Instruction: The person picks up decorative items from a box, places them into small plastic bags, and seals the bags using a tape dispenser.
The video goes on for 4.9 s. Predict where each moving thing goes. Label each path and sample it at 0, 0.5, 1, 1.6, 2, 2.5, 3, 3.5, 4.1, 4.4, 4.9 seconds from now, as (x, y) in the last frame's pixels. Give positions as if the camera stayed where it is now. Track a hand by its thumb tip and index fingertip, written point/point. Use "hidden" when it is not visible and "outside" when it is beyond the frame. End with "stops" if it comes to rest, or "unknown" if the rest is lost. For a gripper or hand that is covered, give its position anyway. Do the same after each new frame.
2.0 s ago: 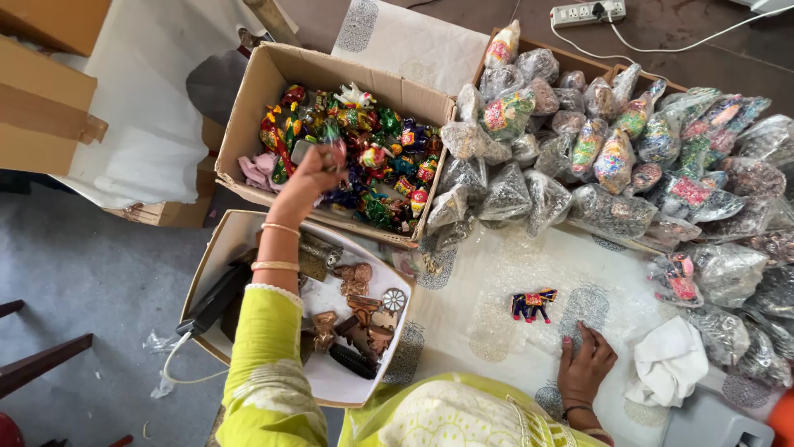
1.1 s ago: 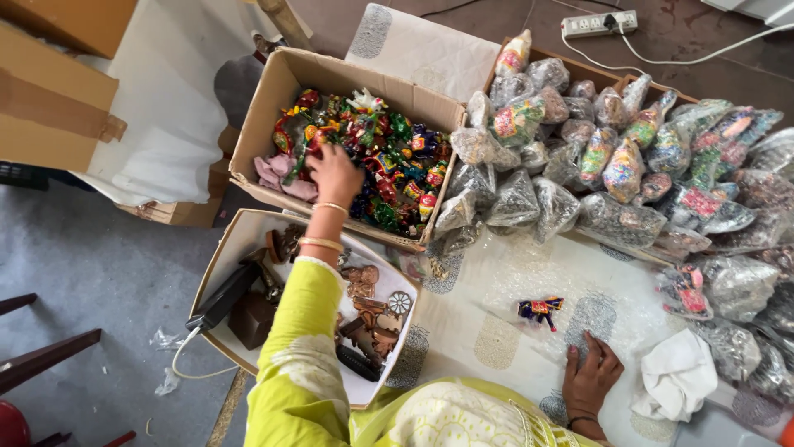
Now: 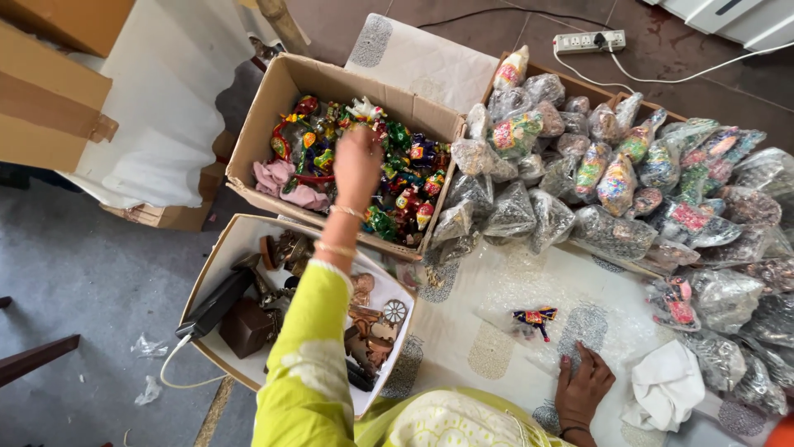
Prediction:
white painted elephant figurine: (363, 110) (365, 113) (344, 207) (318, 166) (318, 165) (313, 185) (313, 190) (342, 210) (350, 211) stops
left hand: (376, 140)/(374, 140) (366, 126)/(349, 109) (338, 220)/(358, 193) (315, 175)/(306, 157) (310, 168)/(313, 163) (294, 161)/(306, 168) (297, 167)/(307, 160) (345, 192)/(334, 189) (346, 193)/(332, 191) (343, 193)/(333, 189) (324, 167)/(314, 184)
right hand: (565, 359)/(578, 344) (558, 362)/(573, 348) (559, 361)/(572, 347) (557, 360)/(571, 347) (558, 359)/(572, 345) (555, 359)/(568, 345) (556, 359)/(569, 346) (556, 359)/(569, 345) (555, 357)/(569, 344) (555, 358)/(569, 345) (548, 359)/(563, 348)

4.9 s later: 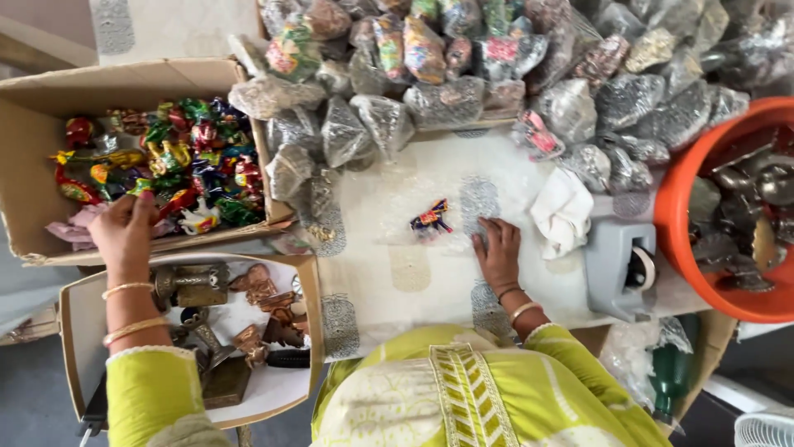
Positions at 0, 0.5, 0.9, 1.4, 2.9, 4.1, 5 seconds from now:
dark blue painted elephant figurine: (431, 219) (431, 219) (431, 219) (434, 219) (456, 208) (451, 208) (463, 215)
clear bubble wrap sheet: (432, 209) (432, 209) (445, 215) (443, 214) (444, 208) (437, 209) (454, 225)
left hand: (148, 193)/(152, 215) (399, 248)/(392, 238) (422, 287)/(425, 266) (432, 234)/(423, 203) (458, 228)/(447, 202) (441, 270)/(455, 248) (454, 237)/(464, 208)
right hand: (475, 236)/(482, 219) (474, 240)/(483, 219) (490, 271)/(488, 255) (481, 260)/(480, 246) (498, 232)/(514, 209) (453, 178)/(450, 157) (471, 241)/(462, 224)

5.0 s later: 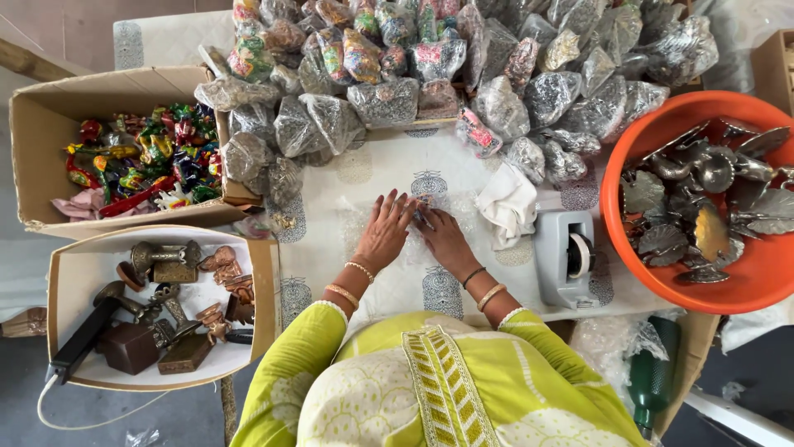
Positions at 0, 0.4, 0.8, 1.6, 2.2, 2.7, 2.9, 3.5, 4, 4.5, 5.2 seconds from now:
dark blue painted elephant figurine: (418, 212) (411, 206) (412, 208) (174, 175) hidden hidden hidden hidden hidden hidden hidden
clear bubble wrap sheet: (409, 221) (400, 204) stops
left hand: (405, 230)/(412, 201) (401, 226)/(404, 205) (407, 224)/(405, 201) (196, 185)/(156, 179) (399, 229)/(407, 212) (404, 264)/(418, 234) (406, 268)/(418, 238) (403, 267)/(423, 235) (402, 267)/(421, 234) (400, 269)/(418, 236) (387, 247)/(402, 231)
right hand: (427, 238)/(415, 220) (427, 252)/(426, 235) (434, 264)/(427, 247) (434, 262)/(427, 243) (441, 262)/(435, 245) (474, 273)/(471, 259) (499, 293)/(498, 280) (464, 400)/(456, 420) (482, 412)/(486, 415) (500, 337)/(495, 338) (526, 298)/(526, 309)

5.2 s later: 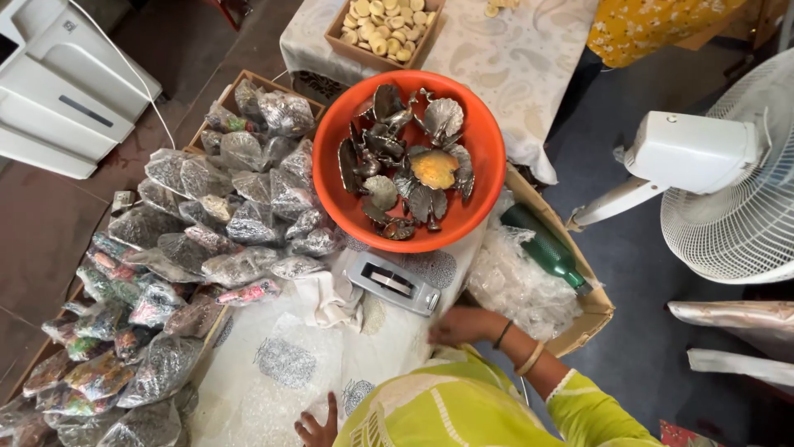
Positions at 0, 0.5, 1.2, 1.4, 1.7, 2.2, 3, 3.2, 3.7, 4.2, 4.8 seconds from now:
round silver metal ornament: (380, 192) (380, 192) (369, 184) (373, 186) (391, 183) (332, 304) (280, 406) (284, 400) (292, 416) (305, 404) (306, 410)
white cloth: (329, 299) (329, 299) (329, 299) (329, 299) (329, 299) (329, 299) (329, 299) (330, 290) (288, 377) (312, 379) (328, 360)
left hand: (332, 415)/(328, 390) (325, 416)/(325, 388) (348, 423)/(327, 383) (349, 423)/(328, 383) (350, 427)/(328, 387) (348, 424)/(324, 388) (293, 400)/(294, 386) (301, 407)/(289, 389) (297, 402)/(300, 387) (306, 395)/(309, 382) (313, 393)/(317, 382)
right hand: (429, 342)/(443, 343) (416, 224)/(405, 206) (379, 191)/(380, 164) (384, 187)/(385, 175) (396, 180)/(401, 174) (364, 293)/(357, 263) (295, 365)/(295, 358) (343, 311)/(331, 299) (303, 408)/(282, 392) (311, 374)/(306, 366) (310, 358)/(314, 364)

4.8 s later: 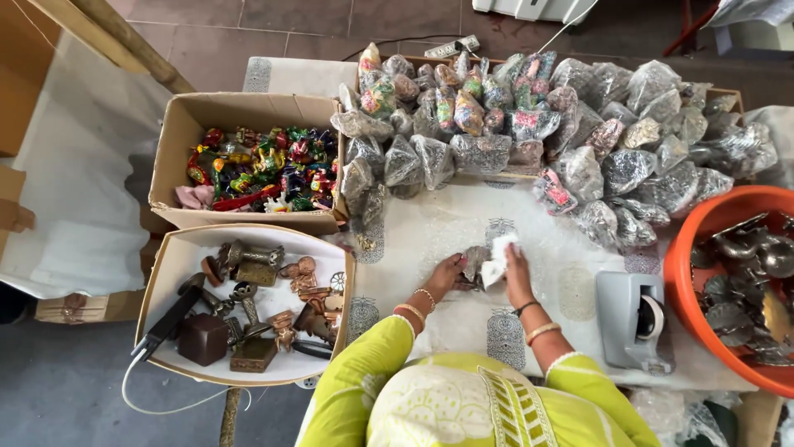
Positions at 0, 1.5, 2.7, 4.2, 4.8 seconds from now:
clear bubble wrap sheet: (465, 248) (465, 248) (465, 248) (463, 251) (483, 246)
round silver metal ornament: (474, 264) (508, 250) (489, 248) stops
white cloth: (499, 260) (596, 274) stops
left hand: (465, 260)/(471, 258) (474, 282)/(476, 269) (470, 305)/(484, 291) (447, 222)/(422, 199) (490, 263)/(496, 248)
right hand: (500, 245)/(489, 250) (519, 248)/(517, 249) (480, 270)/(480, 246) (487, 267)/(479, 254) (487, 265)/(492, 261)

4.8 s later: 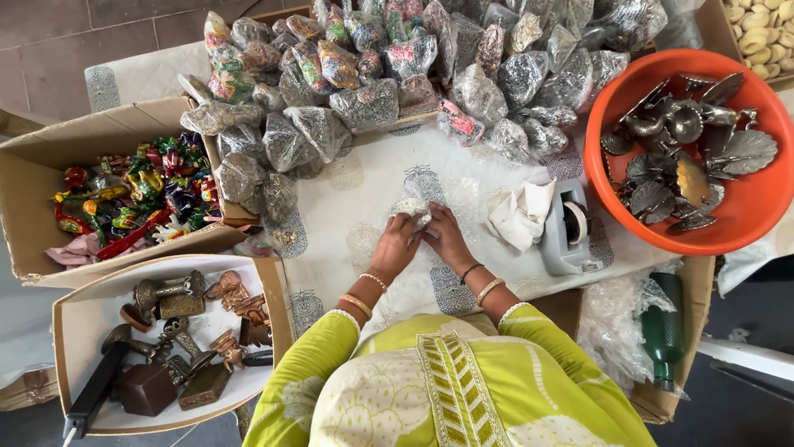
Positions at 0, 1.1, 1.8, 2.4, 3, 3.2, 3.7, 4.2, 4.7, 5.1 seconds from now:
clear bubble wrap sheet: (412, 216) (417, 209) (414, 218) (415, 214) (408, 215) (408, 215) (406, 216) (407, 218) (400, 230) (401, 232)
left hand: (419, 235)/(420, 219) (407, 248)/(425, 217) (407, 246)/(423, 222) (407, 241)/(421, 217) (407, 243)/(419, 220) (406, 242)/(418, 218) (405, 243)/(419, 216) (404, 242)/(393, 219) (380, 276)/(375, 259) (358, 251)/(385, 230)
right hand: (420, 235)/(424, 230) (418, 197)/(422, 176) (428, 222)/(417, 209) (428, 207)/(426, 200) (407, 202)/(408, 199) (409, 200)/(411, 199) (426, 218)/(411, 204) (416, 230)/(407, 214) stops

